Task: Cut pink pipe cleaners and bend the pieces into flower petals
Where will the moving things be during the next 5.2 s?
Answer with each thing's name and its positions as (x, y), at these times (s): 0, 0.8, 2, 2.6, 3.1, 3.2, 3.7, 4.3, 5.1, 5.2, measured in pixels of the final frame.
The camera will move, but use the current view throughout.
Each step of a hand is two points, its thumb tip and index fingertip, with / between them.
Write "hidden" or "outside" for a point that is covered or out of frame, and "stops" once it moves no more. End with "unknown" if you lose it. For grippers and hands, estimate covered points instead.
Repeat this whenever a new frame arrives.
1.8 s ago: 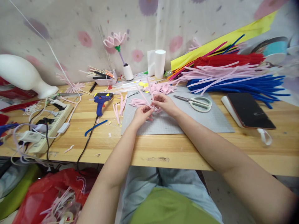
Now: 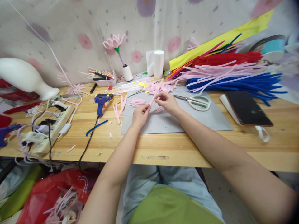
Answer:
long folded pink pipe cleaner: (152, 101) (154, 99) (158, 99) (159, 97) (151, 99) (148, 99) (134, 108) (137, 108) (133, 103) (133, 103)
left hand: (150, 108)/(150, 106) (152, 107)/(148, 106) (146, 105)/(144, 105) (148, 104)/(145, 107) (159, 111)/(157, 112) (157, 108)/(155, 110) (149, 105)/(147, 105) (151, 106)/(150, 105) (148, 103)/(146, 105) (147, 102)/(145, 105)
right hand: (154, 100)/(156, 99) (152, 100)/(152, 100) (159, 93)/(163, 97) (162, 91)/(165, 95) (150, 101)/(152, 102) (150, 101)/(150, 97) (147, 107)/(151, 108) (152, 109)/(153, 109) (152, 104)/(158, 106) (151, 104)/(158, 106)

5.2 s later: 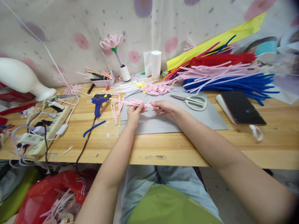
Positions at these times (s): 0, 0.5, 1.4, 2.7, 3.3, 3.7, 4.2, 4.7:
long folded pink pipe cleaner: (131, 103) (132, 96) (150, 94) (138, 93) (145, 94) (149, 94) (140, 96) (139, 95)
left hand: (144, 102)/(143, 105) (143, 102)/(144, 103) (153, 106)/(150, 108) (145, 104)/(144, 106) (150, 105)/(147, 108) (151, 106)/(148, 108) (147, 104)/(144, 107) (145, 104)/(143, 106)
right hand: (149, 104)/(155, 106) (145, 106)/(146, 109) (147, 101)/(151, 104) (151, 111)/(150, 106) (148, 105)/(149, 103) (150, 107)/(152, 104) (149, 113)/(144, 111) (149, 111)/(145, 111)

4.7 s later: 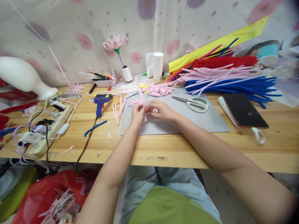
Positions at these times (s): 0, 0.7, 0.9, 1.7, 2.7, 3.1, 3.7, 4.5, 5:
long folded pink pipe cleaner: (141, 96) (146, 94) (153, 96) (155, 96) (155, 97) (148, 98) (150, 95) (154, 96) (142, 93)
left hand: (147, 104)/(145, 107) (153, 106)/(149, 107) (155, 108)/(150, 108) (155, 109)/(152, 110) (153, 110)/(151, 109) (152, 110)/(152, 109) (149, 104)/(148, 104) (156, 108)/(155, 109) (151, 106)/(148, 105)
right hand: (150, 112)/(147, 112) (153, 101)/(154, 100) (151, 103)/(154, 101) (154, 102)/(157, 103) (156, 95)/(160, 99) (149, 105)/(152, 104) (151, 105)/(156, 104) (152, 102)/(158, 101) (149, 108)/(152, 105)

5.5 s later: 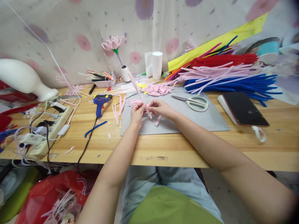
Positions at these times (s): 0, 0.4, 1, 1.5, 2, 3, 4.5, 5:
long folded pink pipe cleaner: (138, 91) (131, 94) (133, 96) (140, 88) (158, 96) (155, 95) (142, 92) (152, 93)
small bunch of short pink pipe cleaner pieces: (158, 120) (158, 120) (158, 120) (158, 120) (158, 120) (158, 120) (149, 110) (151, 115)
left hand: (147, 104)/(144, 107) (143, 101)/(141, 104) (142, 101)/(142, 104) (145, 100)/(142, 104) (152, 107)/(154, 110) (151, 106)/(153, 109) (143, 103)/(144, 106) (154, 105)/(153, 107)
right hand: (146, 110)/(150, 109) (144, 110)/(148, 109) (144, 112)/(147, 112) (144, 108)/(147, 106) (151, 99)/(153, 101) (148, 104)/(150, 107) (154, 109)/(156, 109) (153, 100)/(158, 95)

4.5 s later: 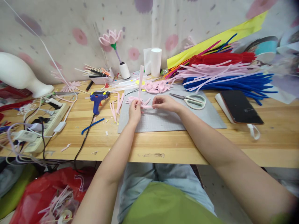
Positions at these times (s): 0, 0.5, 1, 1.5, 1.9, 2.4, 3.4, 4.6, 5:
long folded pink pipe cleaner: (140, 89) (151, 91) (152, 90) (147, 91) (150, 91) (153, 92) (151, 97) (150, 95) (153, 90)
left hand: (141, 101)/(142, 104) (152, 103)/(151, 105) (149, 104)/(149, 105) (149, 104)/(148, 106) (150, 105)/(149, 107) (150, 107)/(149, 110) (151, 106)/(149, 103) (151, 104)/(147, 103) (152, 105)/(147, 106)
right hand: (152, 107)/(154, 106) (151, 98)/(156, 92) (150, 103)/(151, 99) (152, 103)/(150, 99) (155, 95)/(159, 96) (165, 90)/(167, 91) (155, 95)/(159, 97) (149, 99)/(153, 100) (149, 98)/(151, 100)

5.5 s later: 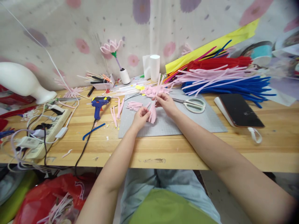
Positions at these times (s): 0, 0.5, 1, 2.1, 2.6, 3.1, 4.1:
long folded pink pipe cleaner: (156, 95) (141, 96) (133, 100) (129, 101) (127, 105) (124, 103) (127, 102)
small bunch of short pink pipe cleaner pieces: (152, 114) (146, 114) (148, 113) (145, 111) (146, 110) (145, 109) (142, 113)
left hand: (152, 111)/(148, 113) (149, 106)/(145, 106) (145, 106)/(144, 106) (143, 103)/(141, 105) (142, 103)/(141, 105) (138, 104)/(138, 106) (137, 102)/(136, 106)
right hand: (154, 96)/(157, 100) (145, 106)/(149, 102) (147, 108)/(150, 108) (143, 114)/(145, 111) (143, 117)/(145, 111) (145, 118)/(146, 112) (144, 113)/(148, 116)

